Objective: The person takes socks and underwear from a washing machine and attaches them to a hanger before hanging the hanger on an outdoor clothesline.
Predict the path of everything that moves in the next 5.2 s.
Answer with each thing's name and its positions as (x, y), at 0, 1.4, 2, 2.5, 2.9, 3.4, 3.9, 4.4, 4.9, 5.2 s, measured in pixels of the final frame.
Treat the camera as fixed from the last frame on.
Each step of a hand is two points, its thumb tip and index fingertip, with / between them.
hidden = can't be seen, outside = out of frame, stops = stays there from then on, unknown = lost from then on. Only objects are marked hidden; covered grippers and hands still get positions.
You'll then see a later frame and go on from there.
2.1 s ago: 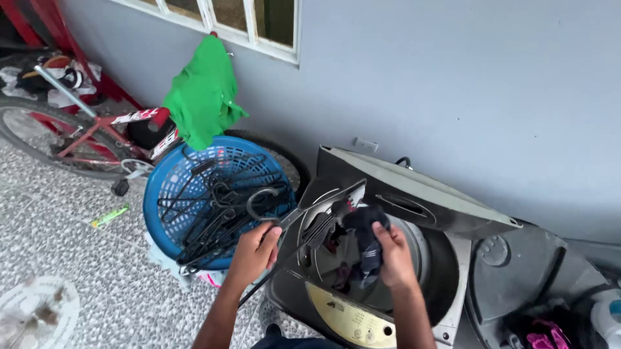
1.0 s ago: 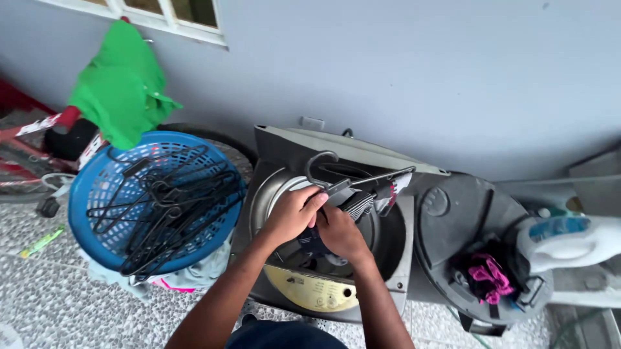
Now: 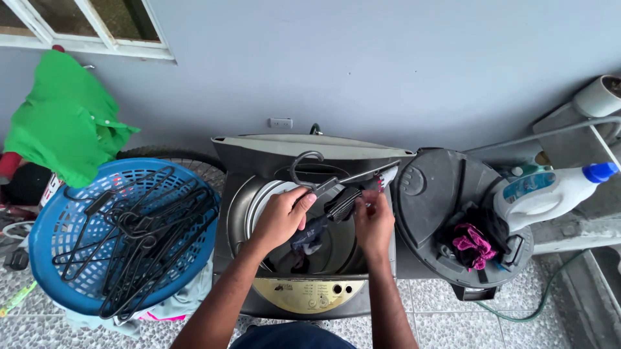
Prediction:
black plastic hanger with socks: (326, 191) (347, 191) (372, 197) (375, 200) (380, 204) (396, 201) (389, 199) (385, 197) stops
navy sock: (310, 233) (334, 224) (353, 232) (354, 230) (377, 233) (396, 230) (393, 231) (388, 230) (381, 232) (381, 233)
dark gray sock with green stripes: hidden hidden hidden hidden hidden (438, 247) (442, 243) (445, 224) (455, 236) (435, 259)
left hand: (311, 195)/(315, 201) (333, 192)/(336, 195) (361, 197)/(362, 199) (365, 201)/(364, 197) (369, 205)/(370, 205) (385, 204)/(384, 212) (377, 204)/(377, 215) (373, 203)/(373, 213) (368, 204)/(369, 216) (369, 205)/(370, 214)
right hand: (360, 200)/(363, 195) (356, 224)/(359, 220) (368, 226)/(369, 225) (372, 226)/(374, 226) (419, 251)/(420, 250) (425, 257)/(428, 250) (439, 252)/(442, 250) (476, 221)/(470, 221) (462, 235)/(472, 231) (459, 231)/(461, 232)

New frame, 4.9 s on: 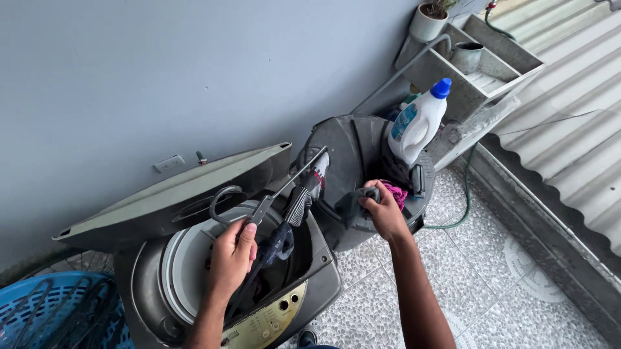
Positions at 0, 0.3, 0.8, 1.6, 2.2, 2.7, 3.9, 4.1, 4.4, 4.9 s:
black plastic hanger with socks: (265, 211) (264, 212) (264, 206) (288, 180) (279, 183) (263, 181) (243, 185) (241, 188) (240, 193) (231, 188)
navy sock: (278, 243) (279, 244) (275, 240) (299, 209) (289, 219) (279, 219) (250, 233) (248, 238) (259, 238) (250, 230)
dark gray sock with green stripes: (357, 203) (348, 233) (361, 207) (287, 244) (256, 266) (261, 248) (234, 277) (230, 276) (236, 276) (242, 260)
left hand: (252, 224)/(261, 233) (253, 226)/(262, 231) (252, 219)/(264, 222) (273, 191)/(280, 191) (265, 193)/(272, 210) (253, 191)/(257, 209) (233, 199)/(243, 209) (229, 202)/(240, 212) (228, 207)/(238, 211) (224, 198)/(229, 217)
right hand: (361, 200)/(366, 192) (352, 200)/(355, 200) (359, 205)/(365, 187) (302, 248)/(293, 222) (255, 250)/(251, 228) (254, 279)/(262, 270) (247, 257)/(242, 261) (260, 231)/(263, 224) (265, 221)/(265, 221) (222, 295)/(233, 273)

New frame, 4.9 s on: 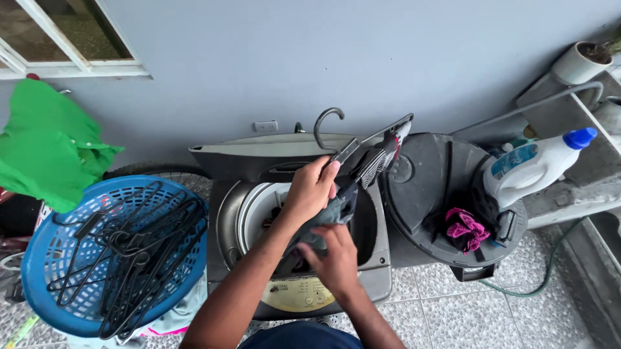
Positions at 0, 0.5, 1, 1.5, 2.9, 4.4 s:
black plastic hanger with socks: (345, 156) (346, 156) (348, 154) (344, 154) (319, 164) (336, 167)
navy sock: (347, 199) (346, 197) (339, 200) (335, 201) (312, 208) (341, 199)
dark gray sock with green stripes: (321, 225) (323, 221) (303, 236) (302, 243) (270, 255) (290, 245)
left hand: (337, 162)/(333, 181) (336, 164)/(340, 177) (339, 161)/(342, 178) (336, 161)/(329, 179) (306, 172)/(312, 177) (320, 176)/(325, 185)
right hand: (298, 246)/(313, 231) (325, 234)/(322, 221) (307, 237)/(303, 225) (302, 249)/(300, 235) (325, 197)/(329, 191) (359, 238)/(359, 235)

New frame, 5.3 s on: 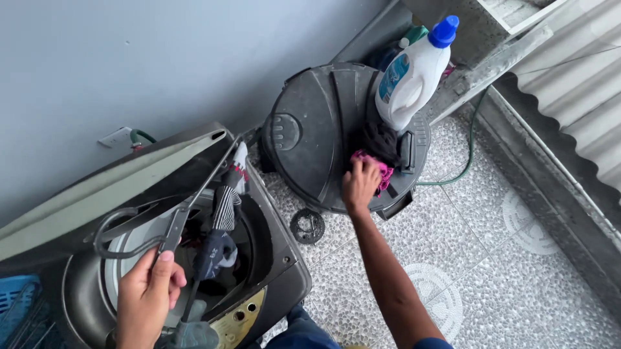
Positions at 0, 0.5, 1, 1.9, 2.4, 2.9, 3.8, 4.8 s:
black plastic hanger with socks: (180, 231) (189, 226) (165, 238) (227, 247) (313, 198) (313, 192) outside outside
navy sock: (214, 255) (229, 249) (211, 256) (228, 276) (298, 232) (298, 226) outside outside
dark gray sock with green stripes: (192, 330) (208, 317) (191, 334) (165, 345) (227, 266) (236, 243) outside outside
bundle of pink and black underwear: (375, 160) (355, 164) (327, 134) (320, 142) stops
left hand: (166, 253)/(179, 274) (176, 246)/(183, 272) (154, 261)/(164, 286) (201, 269)/(213, 259) (282, 217)/(287, 199) (228, 243)/(232, 234) outside outside
right hand: (349, 174)/(354, 159) (359, 162)/(367, 152) (330, 147)/(338, 147) (331, 193)/(323, 173) (413, 197)/(404, 196) (413, 185)/(405, 187) (187, 245)/(186, 245) (234, 255)/(241, 255)

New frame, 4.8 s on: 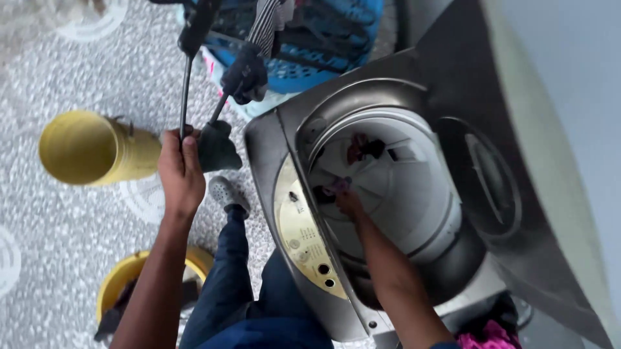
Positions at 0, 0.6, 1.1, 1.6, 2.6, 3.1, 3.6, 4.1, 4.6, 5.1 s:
black plastic hanger with socks: (201, 26) (190, 42) (188, 26) (169, 24) outside outside outside outside outside outside
navy sock: (244, 76) (242, 85) (245, 77) (225, 80) outside (9, 13) (35, 2) (44, 10) outside outside
dark gray sock with green stripes: (217, 148) (219, 155) (216, 147) (187, 157) (33, 91) outside outside outside outside outside
pink striped sock: (339, 186) (335, 184) (337, 178) (352, 166) (128, 70) outside outside outside outside outside
left hand: (183, 137)/(194, 132) (185, 149)/(195, 143) (182, 144)/(190, 140) (148, 148)/(164, 144) outside/(10, 67) outside outside outside outside outside
right hand: (338, 192)/(336, 196) (337, 194)/(336, 191) (340, 184)/(335, 185) (363, 176)/(363, 175) (280, 79)/(278, 64) (53, 37)/outside (44, 88)/(6, 13) (71, 78)/(34, 25) outside outside

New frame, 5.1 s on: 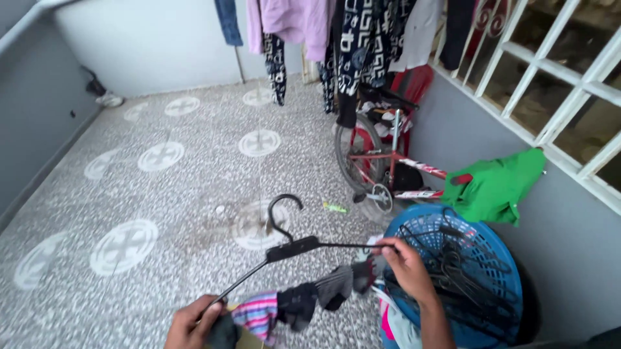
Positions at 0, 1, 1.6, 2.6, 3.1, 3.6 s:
black plastic hanger with socks: (293, 252) (358, 122) outside hidden hidden hidden
navy sock: (296, 305) (353, 158) (366, 46) outside hidden hidden
dark gray sock with green stripes: (223, 333) (302, 163) (310, 65) outside hidden hidden
pink striped sock: (256, 314) (326, 160) (339, 50) outside hidden hidden
left hand: (220, 305)/(227, 309) (291, 157)/(289, 163) (304, 41)/(305, 49) outside unknown
right hand: (385, 249)/(377, 245) (423, 124)/(418, 127) (440, 89)/(444, 86) (428, 94)/(427, 93) (427, 107)/(425, 105) (426, 106)/(424, 105)

